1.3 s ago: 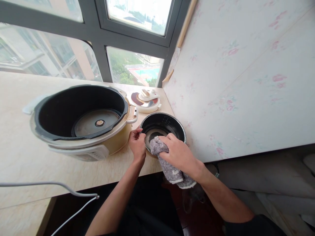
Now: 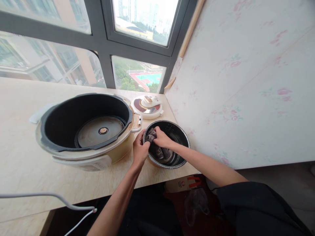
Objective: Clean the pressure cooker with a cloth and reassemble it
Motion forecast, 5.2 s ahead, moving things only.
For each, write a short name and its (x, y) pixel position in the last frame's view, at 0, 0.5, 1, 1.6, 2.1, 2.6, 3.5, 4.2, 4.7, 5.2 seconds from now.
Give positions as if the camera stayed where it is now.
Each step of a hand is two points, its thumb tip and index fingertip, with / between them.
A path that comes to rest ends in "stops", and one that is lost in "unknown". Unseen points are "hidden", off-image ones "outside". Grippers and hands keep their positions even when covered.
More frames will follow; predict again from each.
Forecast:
gray-purple cleaning cloth: (157, 147) (173, 156) (162, 128) (149, 143) (162, 156) (165, 159) (179, 158) (176, 141) (176, 158) (171, 143)
left hand: (148, 143)/(146, 129) (148, 142)/(145, 129) (148, 143)/(144, 129) (147, 143)/(143, 130) (146, 144)/(140, 131) (146, 144)/(140, 132) (147, 144)/(144, 131) (146, 143)/(148, 131) stops
right hand: (155, 139)/(153, 132) (173, 153)/(166, 160) (160, 142)/(161, 143) (154, 143)/(150, 139) (172, 154)/(162, 157) (173, 153)/(163, 157) (182, 149)/(172, 155) (183, 139)/(176, 145) (185, 154)/(172, 156) (175, 149)/(176, 143)

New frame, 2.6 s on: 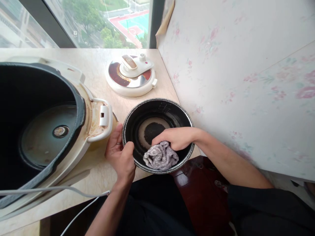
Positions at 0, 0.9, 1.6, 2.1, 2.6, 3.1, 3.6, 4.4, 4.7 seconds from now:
gray-purple cleaning cloth: (160, 156) (179, 147) (175, 129) (175, 150) (168, 133) (166, 122) (155, 113) (149, 135) (161, 123)
copper-colored inner pot with black lining: (158, 136) (161, 137) (162, 140) (161, 139) (161, 140) (163, 139) (163, 140) (160, 137) (160, 135)
left hand: (132, 140)/(120, 124) (134, 139)/(127, 120) (133, 138)/(133, 120) (135, 137)/(134, 119) (134, 137)/(135, 120) (134, 138)/(135, 122) (133, 139)/(136, 127) (133, 139)/(126, 130) (134, 138)/(128, 122)
right hand: (171, 146)/(157, 154) (183, 137)/(170, 143) (184, 125)/(175, 134) (187, 145)/(170, 147) (174, 141)/(175, 132) (171, 126)/(173, 120) (147, 119)/(157, 108) (150, 150)/(145, 136) (157, 122)/(162, 116)

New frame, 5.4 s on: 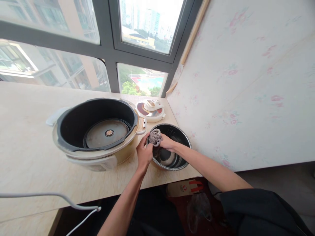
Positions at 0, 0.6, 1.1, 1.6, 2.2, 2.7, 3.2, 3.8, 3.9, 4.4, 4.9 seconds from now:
gray-purple cleaning cloth: (156, 138) (157, 149) (154, 139) (163, 158) (180, 143) (158, 142) (164, 159) (172, 136) (170, 135) (161, 140) (157, 139)
left hand: (150, 144)/(151, 133) (139, 140)/(148, 134) (142, 139)/(148, 133) (150, 142)/(149, 133) stops
right hand: (154, 147)/(151, 138) (159, 152)/(152, 147) (157, 144)/(154, 138) (168, 156)/(160, 158) (183, 145)/(177, 140) (160, 145)/(158, 138) (169, 163)/(159, 157) (162, 144)/(160, 146) (159, 143)/(157, 144) (158, 150)/(152, 148) (163, 139)/(161, 135)

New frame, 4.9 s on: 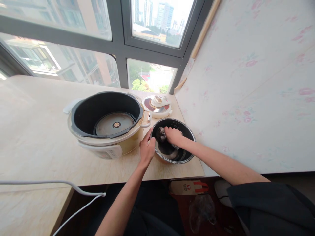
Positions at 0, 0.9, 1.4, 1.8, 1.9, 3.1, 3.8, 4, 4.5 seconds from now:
gray-purple cleaning cloth: (162, 135) (164, 146) hidden hidden hidden (220, 165) (199, 144) (201, 141) (201, 142)
copper-colored inner pot with black lining: (173, 141) (173, 141) (173, 141) (172, 140) (172, 140) (171, 140) (171, 145) (171, 148) (173, 151)
left hand: (153, 138)/(152, 128) (153, 137)/(153, 128) (152, 138)/(152, 129) (152, 138)/(152, 129) (152, 138)/(151, 129) (177, 144)/(173, 147) (170, 144)/(169, 149) (169, 151)/(168, 157) (165, 152)/(160, 158)
right hand: (168, 135)/(166, 131) (161, 147)/(164, 140) unknown

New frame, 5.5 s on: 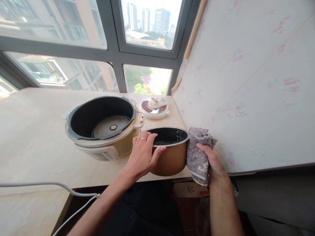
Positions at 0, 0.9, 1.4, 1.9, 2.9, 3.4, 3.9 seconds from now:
gray-purple cleaning cloth: (199, 153) (179, 165) (198, 146) (196, 147) (197, 153) stops
left hand: (163, 146)/(157, 136) (171, 139)/(161, 157) (153, 136)/(149, 153) (149, 136)/(147, 152) (157, 132)/(152, 150) (149, 138)/(145, 155) (160, 143)/(154, 155)
right hand: (196, 143)/(194, 141) (176, 169)/(190, 151) (194, 144)/(195, 133) (189, 141)/(188, 130) (195, 142)/(193, 137) unknown

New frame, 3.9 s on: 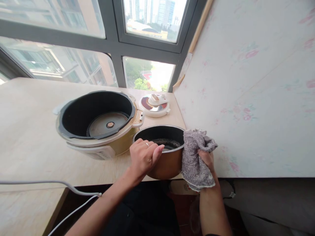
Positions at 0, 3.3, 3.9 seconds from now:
gray-purple cleaning cloth: (197, 158) (182, 163) (178, 146)
right hand: (194, 146)/(192, 140) (183, 136)/(181, 136) (179, 121)/(182, 114)

